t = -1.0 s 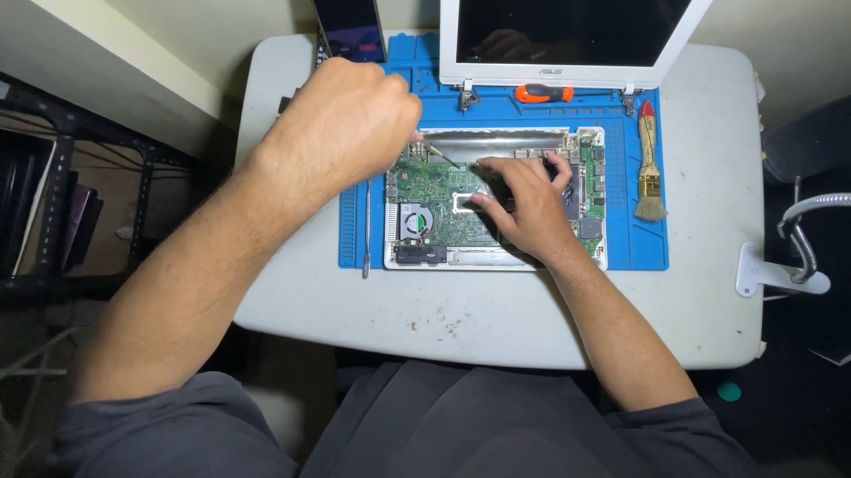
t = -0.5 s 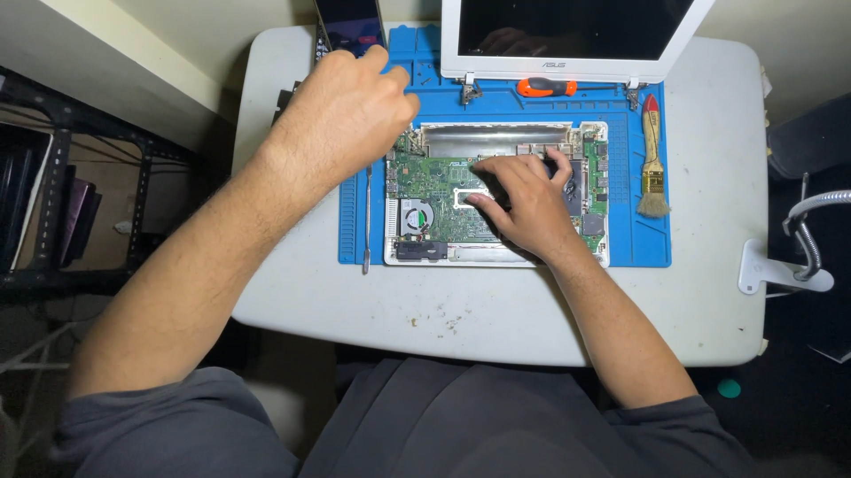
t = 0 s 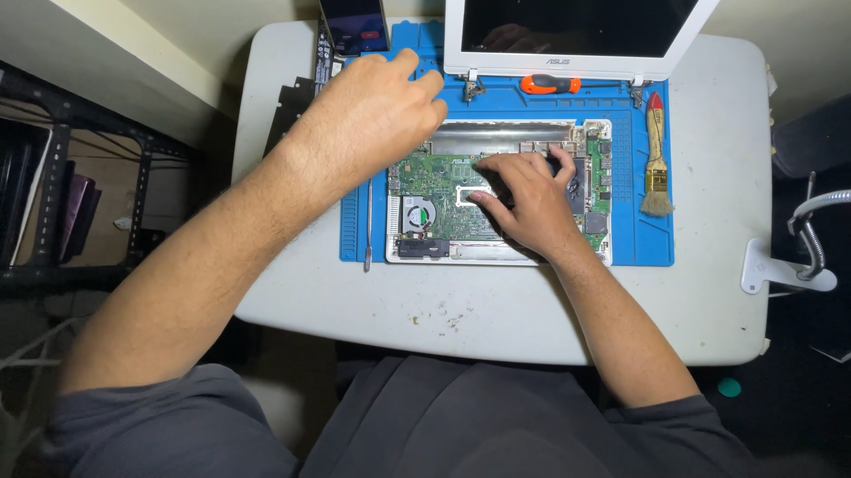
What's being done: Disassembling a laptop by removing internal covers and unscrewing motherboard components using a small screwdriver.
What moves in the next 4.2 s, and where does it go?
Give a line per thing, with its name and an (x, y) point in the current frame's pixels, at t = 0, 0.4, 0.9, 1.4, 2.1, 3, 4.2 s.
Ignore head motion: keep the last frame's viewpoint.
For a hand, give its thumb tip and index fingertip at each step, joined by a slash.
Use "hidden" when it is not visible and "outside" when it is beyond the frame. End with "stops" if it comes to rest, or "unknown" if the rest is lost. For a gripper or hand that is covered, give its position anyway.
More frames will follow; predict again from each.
small screwdriver with yellow tape: hidden hidden hidden (443, 151) (446, 158) (362, 144) (401, 126)
left hand: (396, 104)/(402, 124) (402, 105)/(411, 120) (396, 103)/(395, 131) (416, 136)/(394, 133) (416, 146)/(399, 142) (339, 130)/(330, 123) (351, 120)/(347, 168)
right hand: (471, 195)/(479, 168) (471, 195)/(479, 170) (471, 196)/(479, 170) (482, 184)/(487, 167) (498, 170)/(502, 170) (465, 201)/(476, 154) (466, 202)/(479, 158)

